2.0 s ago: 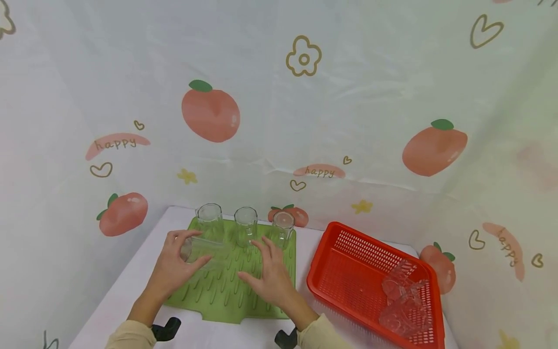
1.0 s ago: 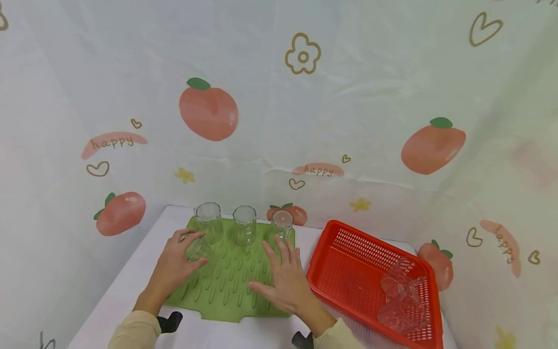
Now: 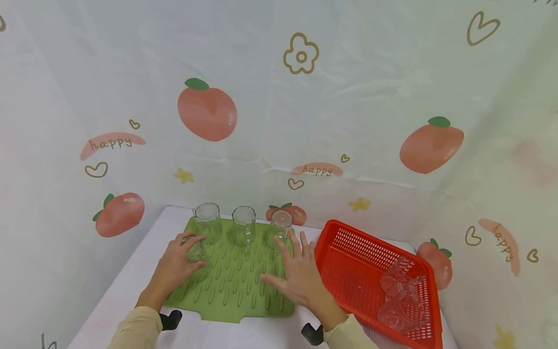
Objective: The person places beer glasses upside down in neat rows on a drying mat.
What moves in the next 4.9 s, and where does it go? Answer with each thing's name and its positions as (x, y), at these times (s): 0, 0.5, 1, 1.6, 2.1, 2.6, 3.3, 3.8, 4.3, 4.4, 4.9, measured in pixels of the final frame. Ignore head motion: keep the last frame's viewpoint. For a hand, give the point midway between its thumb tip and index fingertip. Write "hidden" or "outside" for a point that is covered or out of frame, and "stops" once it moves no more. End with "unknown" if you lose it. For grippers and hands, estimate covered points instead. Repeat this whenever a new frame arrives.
left hand: (200, 252) (198, 251) (186, 245) (176, 261) (176, 273) (181, 282) stops
right hand: (266, 257) (268, 258) (278, 257) (292, 255) (306, 255) (318, 251) (343, 250) (363, 252) (381, 254) (384, 255) (393, 264)

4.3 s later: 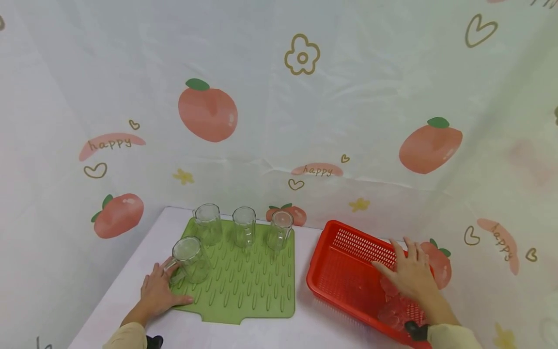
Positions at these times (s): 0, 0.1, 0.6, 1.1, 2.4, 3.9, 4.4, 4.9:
clear glass beer mug: (391, 284) (391, 284) (391, 284) (391, 284) (386, 273) (367, 267) (363, 264) (363, 259)
right hand: (382, 254) (385, 254) (394, 264) (396, 269) (385, 267) (364, 259) (359, 258) (360, 255)

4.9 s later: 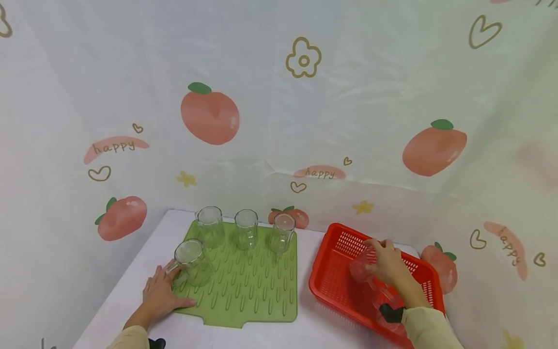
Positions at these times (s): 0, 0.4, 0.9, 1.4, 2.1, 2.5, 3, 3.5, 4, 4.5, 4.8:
clear glass beer mug: (364, 265) (364, 256) (363, 248) (356, 242) (339, 238) (328, 237) (303, 240) (286, 246) (273, 250) (268, 252) (265, 252)
left hand: (186, 287) (185, 287) (186, 287) (185, 287) (185, 287) (185, 287) (186, 287) (186, 287) (187, 287) (175, 279) (173, 268)
right hand: (363, 259) (365, 256) (367, 248) (364, 241) (354, 236) (343, 235) (321, 237) (302, 243) (289, 246) (283, 248) (281, 248)

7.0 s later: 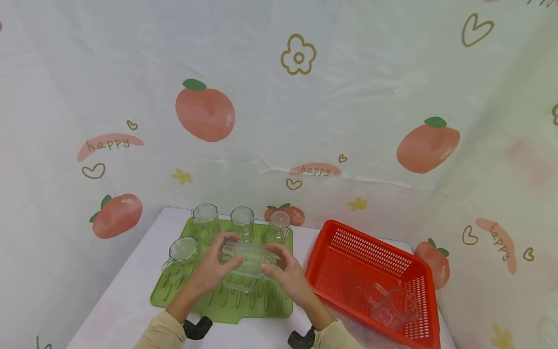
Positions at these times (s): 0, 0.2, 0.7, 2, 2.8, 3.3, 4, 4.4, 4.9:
clear glass beer mug: (248, 259) (247, 259) (240, 257) (238, 262) stops
left hand: (238, 250) (237, 249) (237, 245) (246, 259) (249, 261) (243, 254) (208, 248) (189, 250) (175, 259)
right hand: (261, 257) (261, 258) (256, 264) (278, 253) (297, 247) (313, 249) (335, 252) (348, 254) (362, 260)

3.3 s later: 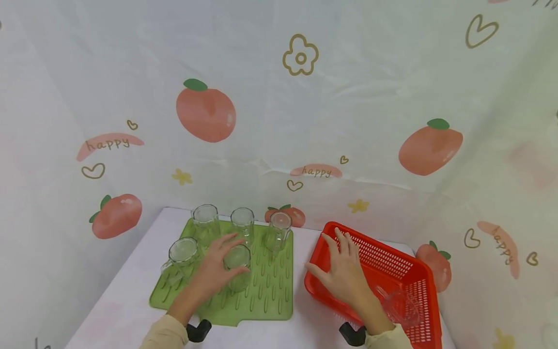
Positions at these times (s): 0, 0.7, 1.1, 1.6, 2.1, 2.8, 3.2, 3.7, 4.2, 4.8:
clear glass beer mug: (400, 308) (400, 308) (400, 308) (400, 308) (400, 308) (400, 308) (400, 308) (400, 308) (384, 319) (383, 322)
left hand: (243, 256) (208, 250) (188, 252) (174, 260) (171, 267) (170, 275) stops
right hand: (314, 251) (336, 254) (349, 257) (364, 263) (371, 271) (374, 278) (373, 282) (379, 295) (385, 309) (381, 306)

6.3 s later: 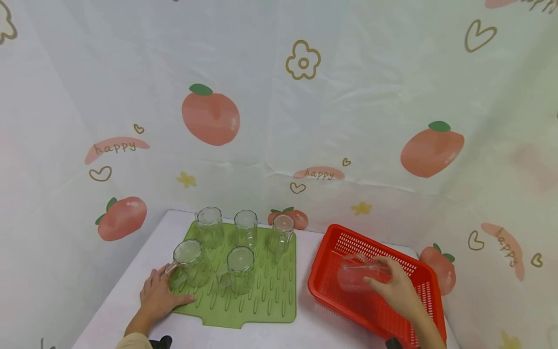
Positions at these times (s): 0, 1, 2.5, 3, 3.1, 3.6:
clear glass beer mug: (362, 276) (336, 261) (294, 247) (292, 246) (291, 246) (285, 246)
left hand: (181, 285) (180, 285) (178, 282) (171, 266) (173, 259) (207, 229)
right hand: (367, 271) (346, 255) (306, 243) (305, 241) (304, 241) (297, 242)

